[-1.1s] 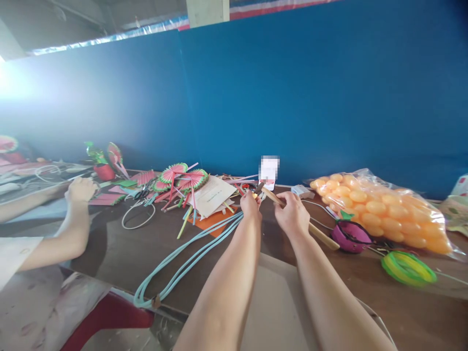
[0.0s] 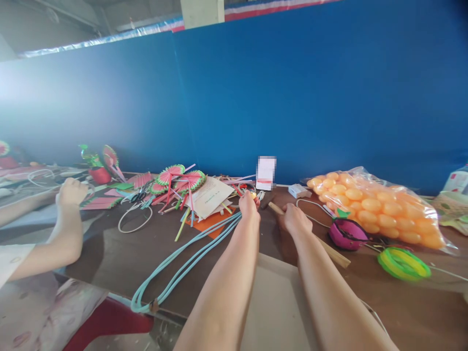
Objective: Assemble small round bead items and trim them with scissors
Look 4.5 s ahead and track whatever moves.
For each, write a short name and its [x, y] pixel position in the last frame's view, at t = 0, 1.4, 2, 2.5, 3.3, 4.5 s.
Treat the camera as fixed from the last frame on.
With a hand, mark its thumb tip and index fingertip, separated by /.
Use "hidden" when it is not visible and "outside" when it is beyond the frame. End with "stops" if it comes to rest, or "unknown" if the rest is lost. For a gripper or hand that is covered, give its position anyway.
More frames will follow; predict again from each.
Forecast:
wooden-handled hammer: [303, 228] [284, 223] stops
small round orange bead item: [254, 196] [274, 195] stops
left hand: [247, 189]/[250, 192] [273, 186]/[274, 191] stops
right hand: [281, 216]/[281, 210] [273, 192]/[272, 192] stops

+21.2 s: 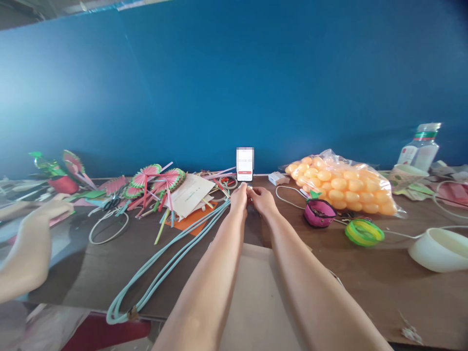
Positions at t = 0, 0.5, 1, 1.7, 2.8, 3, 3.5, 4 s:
right hand: [247, 188]/[247, 191] [247, 187]/[248, 190] [251, 182]/[248, 186] [252, 179]/[249, 184] [291, 133]/[288, 136] [304, 166]/[307, 169] [324, 215]/[319, 216] [321, 206]/[325, 210]

